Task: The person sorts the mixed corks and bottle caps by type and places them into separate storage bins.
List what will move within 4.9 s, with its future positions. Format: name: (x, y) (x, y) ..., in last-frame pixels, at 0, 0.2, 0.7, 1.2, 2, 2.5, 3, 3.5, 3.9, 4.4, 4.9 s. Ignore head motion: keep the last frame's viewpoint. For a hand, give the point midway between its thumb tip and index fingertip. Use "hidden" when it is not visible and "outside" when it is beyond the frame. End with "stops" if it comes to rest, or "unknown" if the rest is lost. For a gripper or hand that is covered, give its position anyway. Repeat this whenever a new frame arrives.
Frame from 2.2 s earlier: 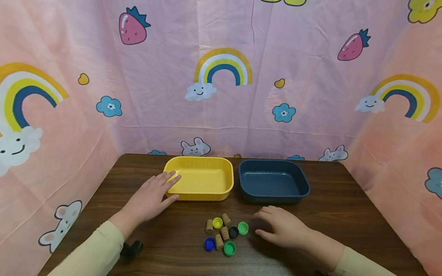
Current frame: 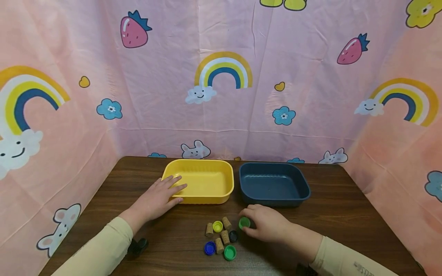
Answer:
light green bottle cap: (244, 223) (244, 218) (235, 196) (223, 184) (201, 173) (197, 175) (194, 177) stops
right hand: (234, 223) (234, 217) (225, 195) (214, 183) (191, 172) (190, 178) (188, 177) (187, 171) (191, 172) (204, 193) (227, 222)

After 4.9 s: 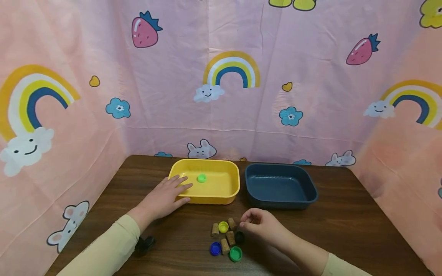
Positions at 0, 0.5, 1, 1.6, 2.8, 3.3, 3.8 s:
black bottle cap: (239, 237) (239, 237) (239, 237) (238, 237) (242, 231) (239, 221) (233, 202)
right hand: (233, 222) (235, 232) (231, 236) (230, 239) (233, 233) (228, 222) (224, 202)

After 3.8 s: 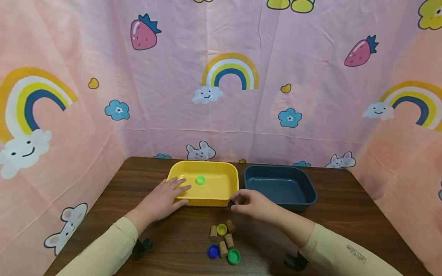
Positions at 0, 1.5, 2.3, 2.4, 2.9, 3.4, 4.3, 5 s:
black bottle cap: (232, 204) (211, 175) (213, 179) stops
right hand: (223, 204) (203, 178) (206, 180) (206, 179) (204, 177) (210, 180) (233, 225) (224, 252)

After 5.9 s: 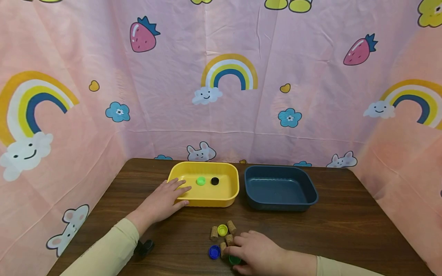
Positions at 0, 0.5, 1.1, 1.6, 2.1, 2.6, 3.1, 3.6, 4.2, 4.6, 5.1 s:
dark green bottle cap: (235, 259) (235, 259) (235, 245) (232, 232) (226, 212) (219, 192) (209, 179) (202, 182) (201, 186) stops
right hand: (221, 262) (221, 261) (223, 246) (222, 233) (218, 210) (210, 188) (201, 175) (194, 179) (193, 189) (190, 189) (189, 188)

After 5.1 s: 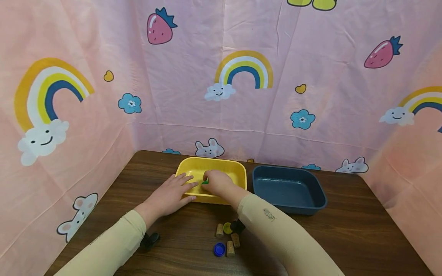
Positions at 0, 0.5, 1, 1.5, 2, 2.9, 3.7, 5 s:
yellow bottle cap: (228, 228) (228, 228) (228, 228) (228, 228) (228, 228) (228, 228) (229, 226) (231, 194)
right hand: (196, 184) (202, 176) (218, 193) (231, 213) (230, 217) (221, 225) (219, 227) (220, 198)

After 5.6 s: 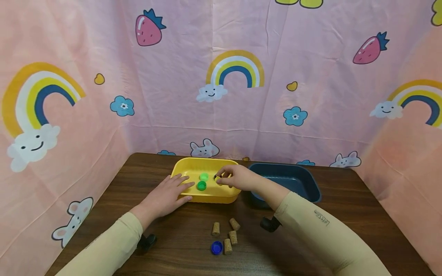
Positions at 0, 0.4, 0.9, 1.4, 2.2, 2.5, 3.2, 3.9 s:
right hand: (209, 181) (205, 175) (208, 179) (210, 185) (208, 178) (211, 178) (239, 211) (233, 213)

